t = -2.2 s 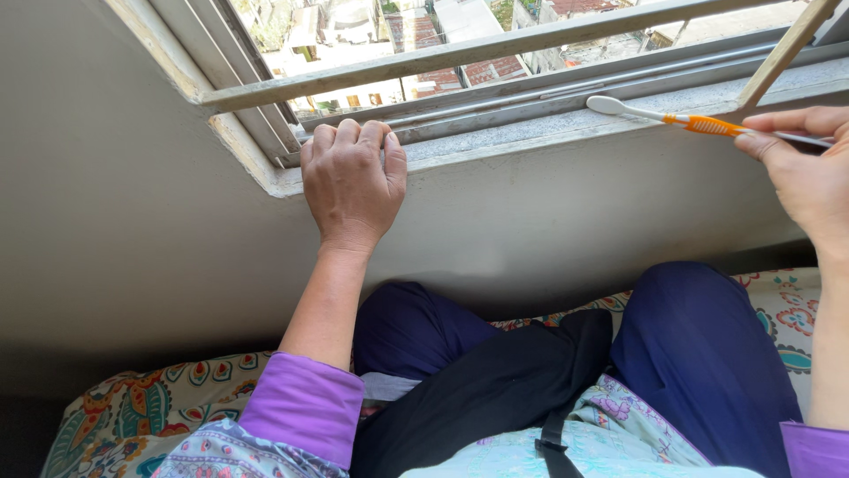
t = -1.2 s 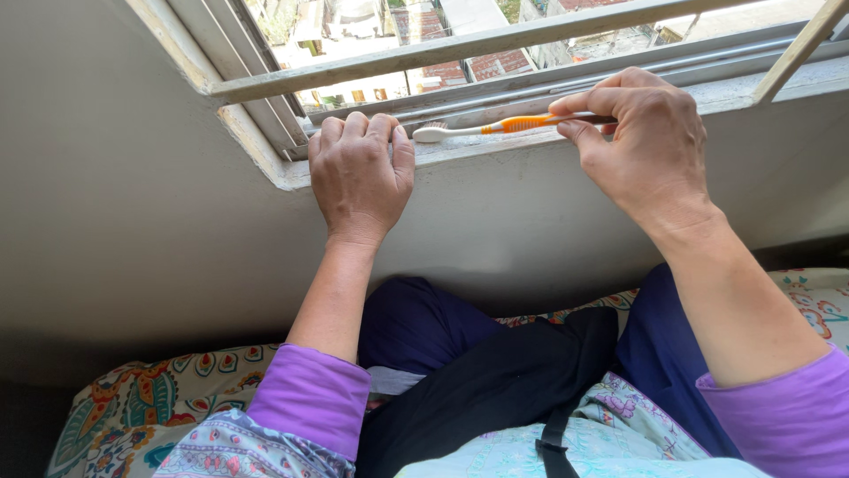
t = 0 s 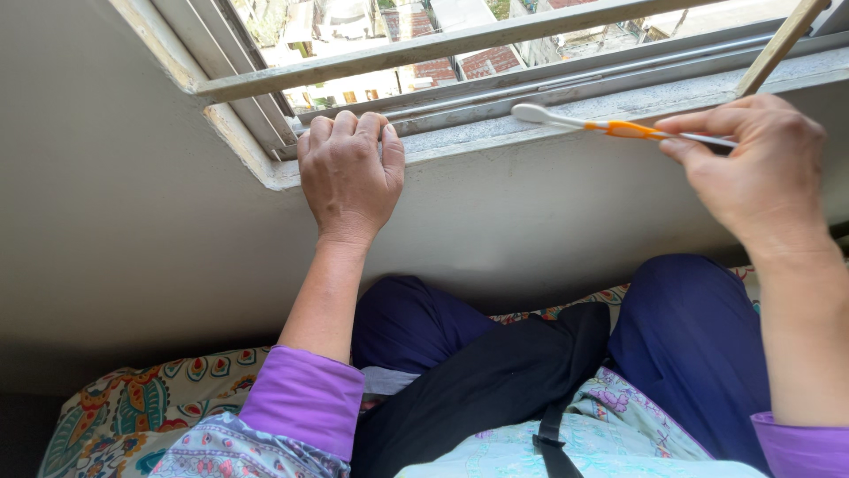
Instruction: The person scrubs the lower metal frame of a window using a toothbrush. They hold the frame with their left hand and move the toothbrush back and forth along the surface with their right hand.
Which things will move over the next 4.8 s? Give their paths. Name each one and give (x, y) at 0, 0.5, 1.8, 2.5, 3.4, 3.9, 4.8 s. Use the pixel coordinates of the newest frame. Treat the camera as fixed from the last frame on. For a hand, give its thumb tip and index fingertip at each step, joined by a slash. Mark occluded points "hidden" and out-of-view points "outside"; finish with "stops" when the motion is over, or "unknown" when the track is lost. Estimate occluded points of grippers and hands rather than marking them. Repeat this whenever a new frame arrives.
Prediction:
orange and white toothbrush: (626, 129) (506, 138) (671, 125) (519, 135) (712, 117) (668, 108) (564, 127)
right hand: (667, 142)/(673, 114) (547, 151)/(544, 134) (712, 140)/(711, 119) (563, 141)/(565, 123) (760, 136)/(763, 126) (706, 111)/(712, 90) (603, 135)/(607, 116)

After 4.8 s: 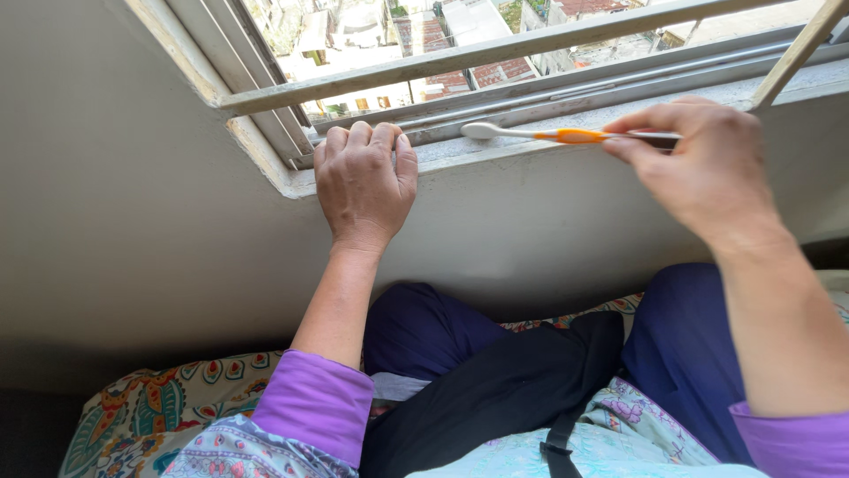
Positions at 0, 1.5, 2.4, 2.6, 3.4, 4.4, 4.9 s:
orange and white toothbrush: (574, 135) (538, 139) (682, 112) (630, 117) (677, 125) (569, 122) (642, 108)
right hand: (613, 143)/(617, 124) (579, 142)/(577, 125) (728, 111)/(728, 98) (679, 121)/(682, 101) (722, 123)/(715, 111) (611, 118)/(606, 107) (697, 118)/(692, 104)

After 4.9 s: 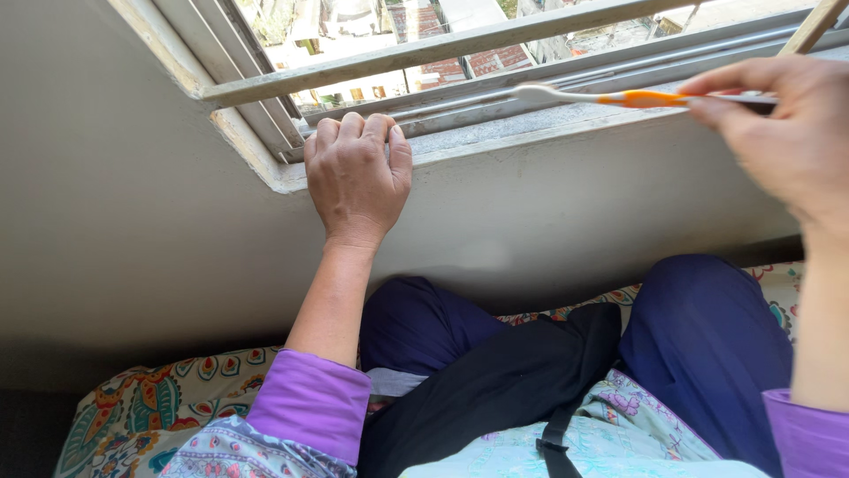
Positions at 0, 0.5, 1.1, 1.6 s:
orange and white toothbrush: (645, 98) (678, 107) (571, 114) (649, 113)
right hand: (701, 109)/(695, 94) (726, 108)/(716, 94) (614, 111)/(612, 99) (704, 119)/(703, 99)

